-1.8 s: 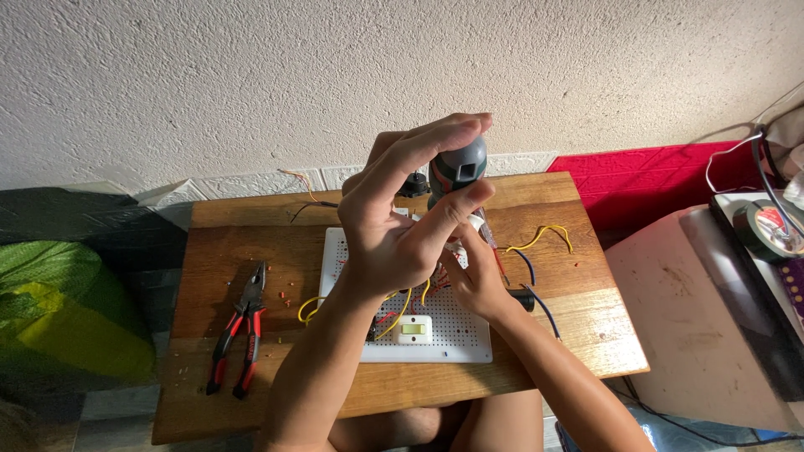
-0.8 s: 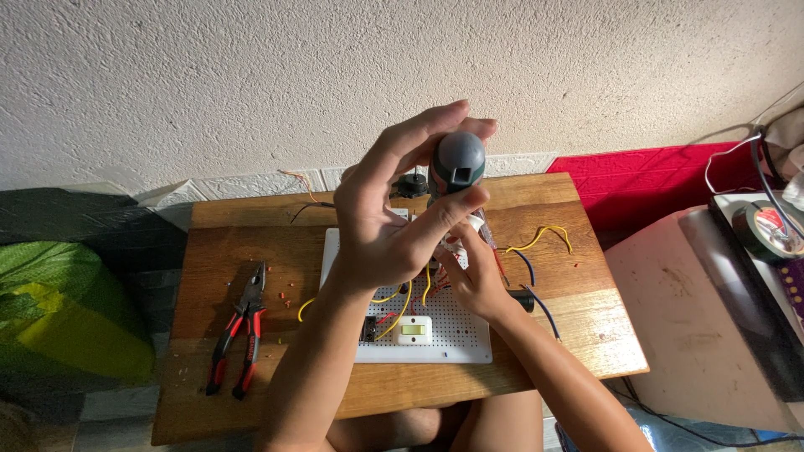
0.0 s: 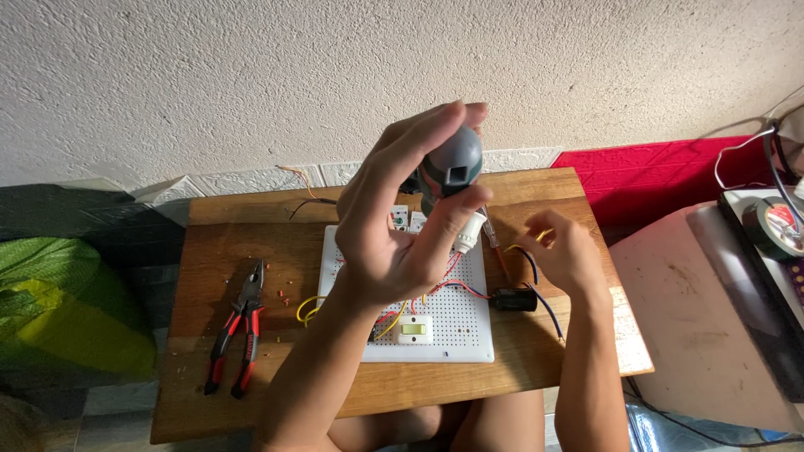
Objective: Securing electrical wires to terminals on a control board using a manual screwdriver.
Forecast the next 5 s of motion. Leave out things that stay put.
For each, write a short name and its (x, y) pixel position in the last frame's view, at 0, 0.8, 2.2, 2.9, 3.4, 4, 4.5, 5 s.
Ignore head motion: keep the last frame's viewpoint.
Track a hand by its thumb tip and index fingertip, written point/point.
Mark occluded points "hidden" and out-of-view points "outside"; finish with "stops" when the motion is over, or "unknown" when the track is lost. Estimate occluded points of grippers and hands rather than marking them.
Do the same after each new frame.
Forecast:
green and gray screwdriver: (448, 173) (333, 173) (380, 190) (353, 181) (384, 190) (494, 138) (479, 135) (480, 157)
short blue wire: (533, 264) hidden (430, 178) (406, 166) (429, 184) (378, 173) (405, 234) (416, 257)
left hand: (481, 189)/(452, 118) (351, 184)/(390, 161) (432, 182)/(421, 187) (399, 155)/(398, 171) (426, 175)/(431, 180) (370, 177)/(383, 175) (402, 230)/(402, 246) (430, 258)/(412, 260)
right hand: (517, 239)/(527, 232) (527, 247)/(518, 235) (453, 183)/(450, 166) (433, 210)/(435, 192) (403, 241)/(387, 169) (457, 174)/(536, 33) (452, 164)/(524, 34) (449, 157)/(519, 85)

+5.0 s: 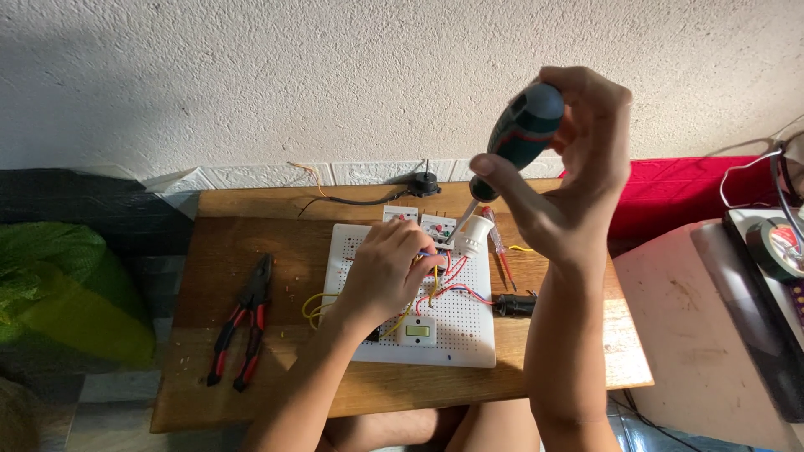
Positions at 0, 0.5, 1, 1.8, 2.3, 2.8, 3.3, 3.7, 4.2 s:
green and gray screwdriver: (505, 157) (503, 164) (499, 167) (497, 173) (479, 170) (503, 167) (491, 180) (500, 174) (493, 173)
right hand: (475, 156)/(549, 88) (502, 162)/(543, 92) (498, 157)/(530, 99) (505, 177)/(527, 110) (511, 153)/(496, 104) (520, 132)/(533, 100) (540, 164)/(526, 94) (526, 164)/(526, 128) (508, 154)/(520, 108)

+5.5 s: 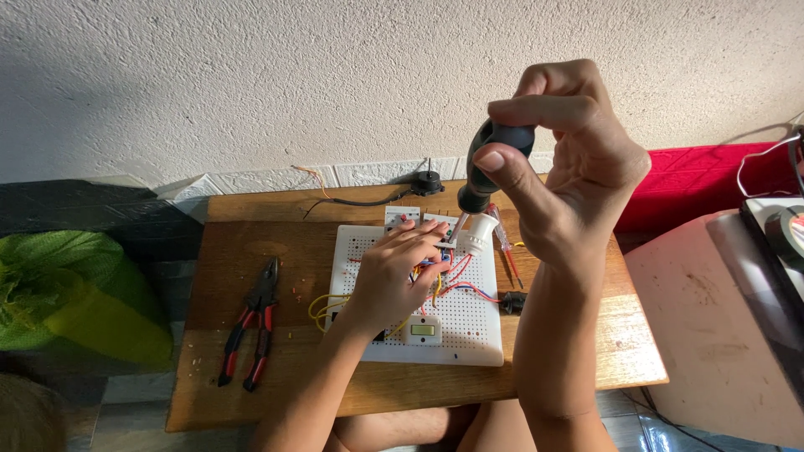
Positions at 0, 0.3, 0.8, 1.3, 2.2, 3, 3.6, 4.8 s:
green and gray screwdriver: (485, 172) (475, 175) (469, 176) (469, 171) (466, 174) (464, 176) (466, 170) (466, 181)
right hand: (483, 148)/(501, 117) (486, 167)/(488, 112) (515, 145)/(473, 128) (452, 170)/(468, 125) (484, 164)/(469, 118) (492, 153)/(464, 130) (449, 143)/(466, 109) (507, 162)/(475, 135)

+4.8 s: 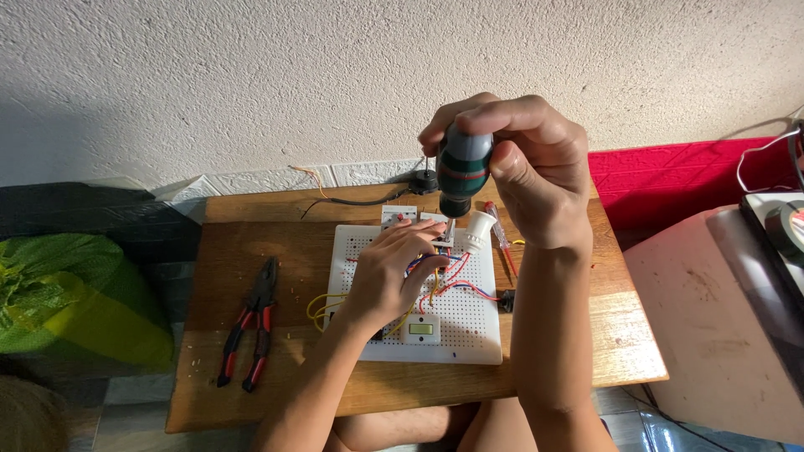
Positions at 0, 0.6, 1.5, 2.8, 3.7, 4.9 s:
short blue wire: (431, 256) (418, 264) (425, 275) (426, 271) (438, 263) (438, 261)
left hand: (448, 262)/(435, 257) (431, 253)/(432, 261) (434, 268)/(427, 277) (441, 262)/(427, 275) stops
right hand: (500, 158)/(468, 131) (494, 147)/(463, 116) (490, 138)/(459, 100) (482, 147)/(457, 107) (489, 150)/(462, 98) (465, 151)/(460, 109)

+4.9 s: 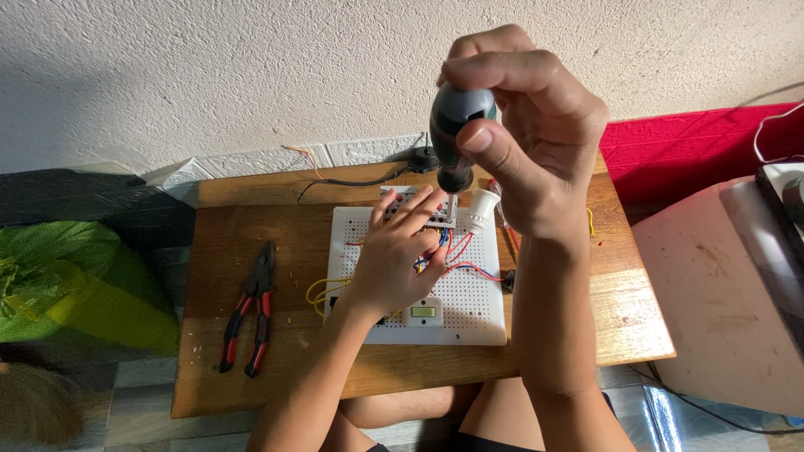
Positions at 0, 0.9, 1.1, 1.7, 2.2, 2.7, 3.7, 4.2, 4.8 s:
right hand: (468, 128)/(462, 79) (446, 160)/(452, 108) (453, 149)/(454, 96) (500, 123)/(454, 90) (474, 148)/(458, 99) (442, 148)/(459, 85) (514, 124)/(467, 94) (509, 131)/(465, 100) (496, 128)/(457, 97)

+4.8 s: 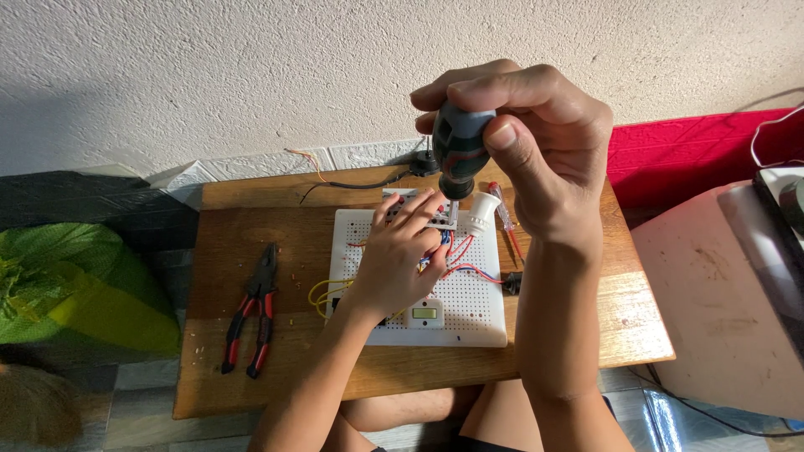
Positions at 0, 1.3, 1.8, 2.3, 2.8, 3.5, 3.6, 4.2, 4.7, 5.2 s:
green and gray screwdriver: (460, 158) (472, 138) (471, 137) (473, 132) (471, 129) (468, 133) (466, 133) (476, 130) stops
right hand: (497, 129)/(459, 99) (468, 125)/(493, 79) (453, 117)/(494, 77) (438, 96)/(486, 71) (449, 105)/(486, 64) (449, 118)/(476, 40) (446, 115)/(471, 43) (436, 96)/(487, 43) (483, 123)/(493, 65) (454, 130)/(495, 66)

